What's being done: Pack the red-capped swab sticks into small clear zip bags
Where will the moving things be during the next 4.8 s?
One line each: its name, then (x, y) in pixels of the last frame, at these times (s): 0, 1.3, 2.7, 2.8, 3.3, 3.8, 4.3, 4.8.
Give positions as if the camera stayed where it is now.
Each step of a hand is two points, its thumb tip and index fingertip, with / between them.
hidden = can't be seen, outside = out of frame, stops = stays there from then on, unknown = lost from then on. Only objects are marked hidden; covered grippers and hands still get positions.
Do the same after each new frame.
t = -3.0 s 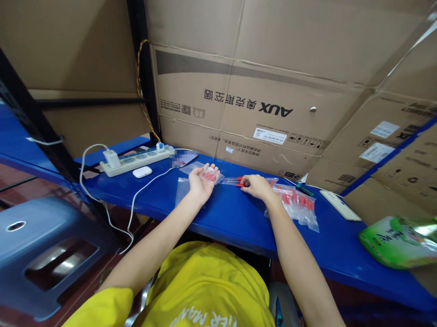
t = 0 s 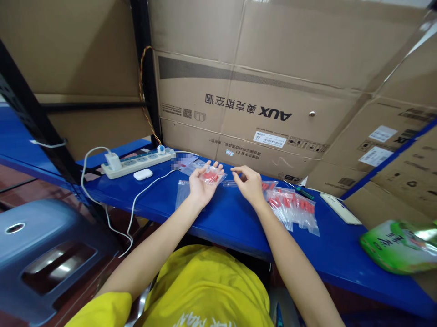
red-capped swab stick: hidden (228, 179) (210, 178) (210, 178) hidden hidden hidden hidden
left hand: (208, 170)/(209, 160) (193, 167)/(193, 163) (213, 170)/(212, 159) (213, 170)/(212, 159) (213, 170)/(213, 162) (214, 169)/(215, 161) (213, 173)/(212, 158) (215, 173)/(212, 154)
right hand: (234, 174)/(230, 172) (239, 182)/(238, 181) (217, 183)/(220, 187) (217, 183)/(219, 187) (218, 180)/(218, 181) (216, 181)/(217, 183) (215, 182)/(220, 184) (225, 172)/(226, 177)

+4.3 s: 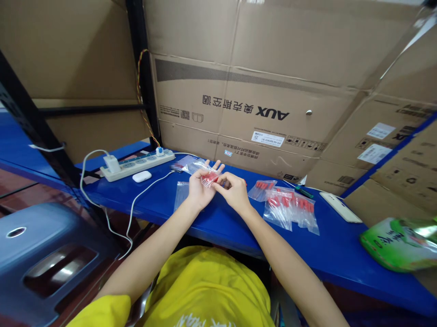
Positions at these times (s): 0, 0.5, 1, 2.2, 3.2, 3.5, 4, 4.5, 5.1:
clear zip bag: (203, 172) (208, 172) (240, 183) (224, 182) (226, 184) stops
left hand: (211, 173)/(209, 159) (212, 173)/(210, 155) (222, 167)/(213, 155) (219, 166)/(217, 169) (225, 171)/(224, 175) (227, 172)/(227, 175) stops
right hand: (213, 182)/(218, 185) (222, 173)/(224, 178) (244, 165)/(247, 173) (234, 170)/(236, 175) (227, 175)/(229, 178) stops

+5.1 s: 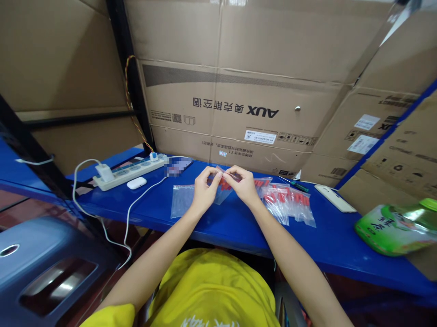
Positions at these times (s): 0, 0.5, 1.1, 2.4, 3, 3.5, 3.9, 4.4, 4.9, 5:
clear zip bag: (221, 185) (220, 185) (219, 184) (218, 185) (219, 183) (222, 183) (232, 182) (293, 193) (287, 198) (287, 198)
left hand: (223, 173)/(220, 179) (220, 171)/(219, 177) (219, 170)/(218, 177) (224, 173)/(224, 174) (224, 173)/(223, 175) (222, 171)/(221, 173) (221, 171)/(225, 177) (192, 179)/(191, 171) (179, 188)/(179, 188) (182, 187)/(182, 188)
right hand: (222, 175)/(225, 179) (223, 174)/(226, 178) (223, 174)/(226, 178) (223, 174)/(226, 175) (225, 173)/(227, 176) (227, 170)/(229, 174) (241, 168)/(245, 173) (297, 180)/(302, 184) (245, 163)/(243, 164) (217, 172)/(214, 170)

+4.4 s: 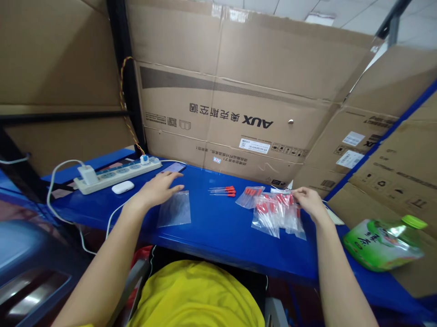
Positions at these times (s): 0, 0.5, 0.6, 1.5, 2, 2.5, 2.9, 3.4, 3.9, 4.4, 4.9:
clear zip bag: (175, 209) (175, 209) (174, 208) (189, 179) (197, 185) (205, 185) (206, 187) (206, 179) (197, 180) (189, 182) (190, 178)
left hand: (184, 186)/(183, 177) (169, 195)/(169, 194) (172, 193)/(172, 195) (201, 180)/(199, 186) (202, 183)/(199, 190) (202, 182)/(199, 189) (206, 187)/(203, 193) (194, 171)/(194, 181) (187, 163)/(187, 174) (189, 168)/(195, 169) (197, 174)/(200, 174)
right hand: (289, 191)/(294, 195) (239, 172)/(237, 172) (209, 180)/(207, 177) (201, 184)/(204, 188) (203, 184)/(204, 189) (212, 183)/(214, 185) (210, 185)/(211, 181) (211, 176)/(213, 172) (203, 182)/(210, 175) (203, 185)/(202, 186) (206, 186)/(203, 184)

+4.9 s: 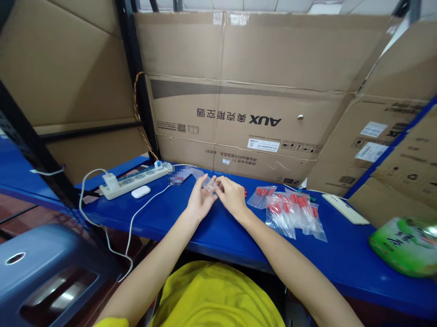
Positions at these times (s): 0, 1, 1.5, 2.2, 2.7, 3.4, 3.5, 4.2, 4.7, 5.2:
clear zip bag: (202, 180) (188, 182) (181, 186) (196, 183) (200, 181) (198, 185) (193, 185) (185, 183) (183, 185) (178, 187)
red-capped swab stick: hidden (232, 182) (221, 181) (201, 187) (202, 185) (200, 187) (195, 186) (188, 185) (186, 186) (181, 187)
red-capped swab stick: hidden (233, 187) (233, 187) hidden hidden hidden hidden hidden (213, 191) (218, 184)
left hand: (208, 176)/(211, 176) (190, 176)/(190, 177) (180, 178)/(184, 177) (204, 179)/(202, 177) (210, 183)/(212, 174) (204, 183)/(201, 179) (198, 183)/(195, 180) (193, 182)/(189, 178) (190, 182)/(187, 178) (179, 183)/(180, 182)
right hand: (217, 187)/(214, 186) (241, 182)/(240, 182) (232, 184)/(231, 184) (211, 195)/(204, 194) (212, 191)/(210, 193) (214, 190)/(211, 190) (216, 189)/(212, 187) (204, 198)/(205, 190) (208, 197)/(208, 195) (225, 182)/(226, 184)

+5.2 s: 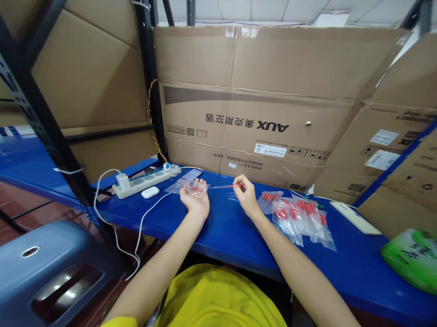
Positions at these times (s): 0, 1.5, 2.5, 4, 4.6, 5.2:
clear zip bag: (187, 188) (202, 183) (205, 183) (192, 187) (202, 183) (208, 182)
red-capped swab stick: (225, 186) (207, 188) (209, 187) hidden hidden hidden
red-capped swab stick: (245, 192) (245, 192) (245, 192) (236, 181) (218, 186) (216, 186)
left hand: (188, 184)/(189, 183) (211, 185)/(209, 178) (213, 186)/(211, 176) (196, 183)/(196, 181) (211, 187)/(207, 177) (217, 188)/(216, 177)
right hand: (233, 185)/(234, 187) (216, 193)/(213, 192) (217, 193)/(214, 191) (245, 190)/(243, 188) (227, 193)/(226, 190) (225, 189)/(226, 186)

